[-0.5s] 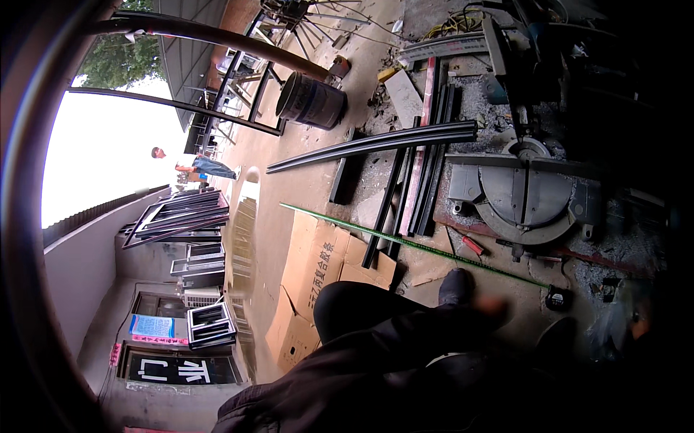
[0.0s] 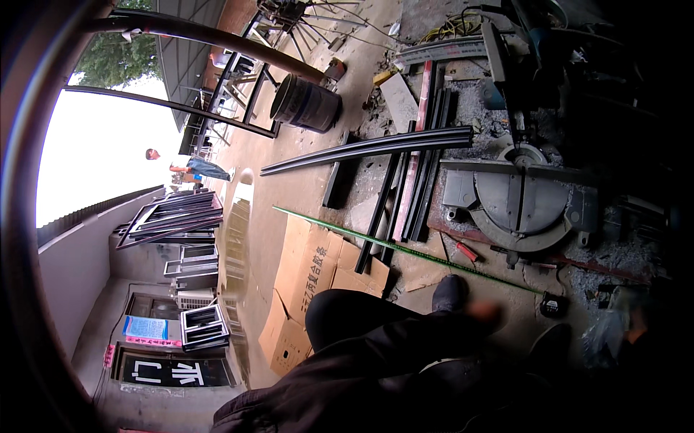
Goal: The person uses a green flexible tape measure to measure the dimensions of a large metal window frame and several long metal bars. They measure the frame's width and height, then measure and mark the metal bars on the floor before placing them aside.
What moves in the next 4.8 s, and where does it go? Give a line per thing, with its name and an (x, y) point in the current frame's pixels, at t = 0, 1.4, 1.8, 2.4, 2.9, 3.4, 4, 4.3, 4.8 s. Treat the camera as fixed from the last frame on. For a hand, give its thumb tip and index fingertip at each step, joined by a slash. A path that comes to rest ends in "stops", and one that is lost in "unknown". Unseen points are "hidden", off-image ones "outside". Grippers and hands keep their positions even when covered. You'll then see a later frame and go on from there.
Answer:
clear plastic wrapping sleeve: (605, 325) (615, 337) (615, 346) (606, 331) (634, 338) stops
long black metal bars: hidden (623, 356) (623, 356) (615, 354) (620, 356) (621, 357) (629, 338) (633, 331) (642, 346)
left hand: (502, 320)/(497, 315) (521, 323)/(517, 318) (587, 358)/(602, 329) (583, 312)/(580, 312) (611, 357)/(612, 350) (617, 351)/(614, 358) (620, 327)/(618, 333) (624, 317)/(622, 325) (611, 338)/(610, 343)
right hand: (626, 327)/(633, 308) (618, 356)/(624, 340) (618, 366)/(624, 348) (619, 368)/(628, 355) (626, 366)/(635, 352) (629, 365)/(638, 352) (618, 373)/(622, 375) (619, 365)/(620, 370) (634, 335)/(634, 343)

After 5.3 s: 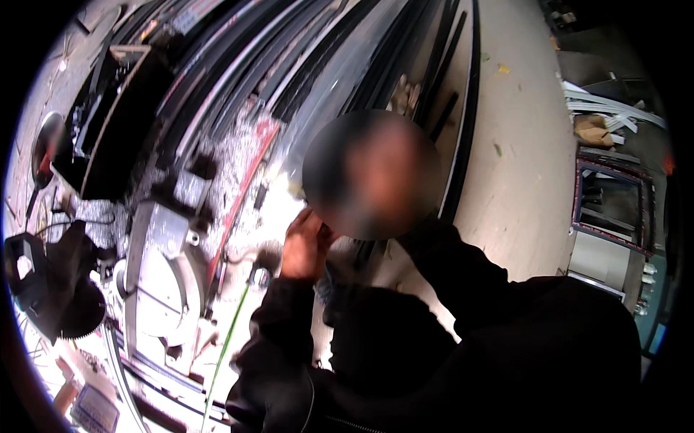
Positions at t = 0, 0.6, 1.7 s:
right hand: (355, 147)/(365, 142) (347, 154)/(349, 175) (341, 151)/(353, 170)

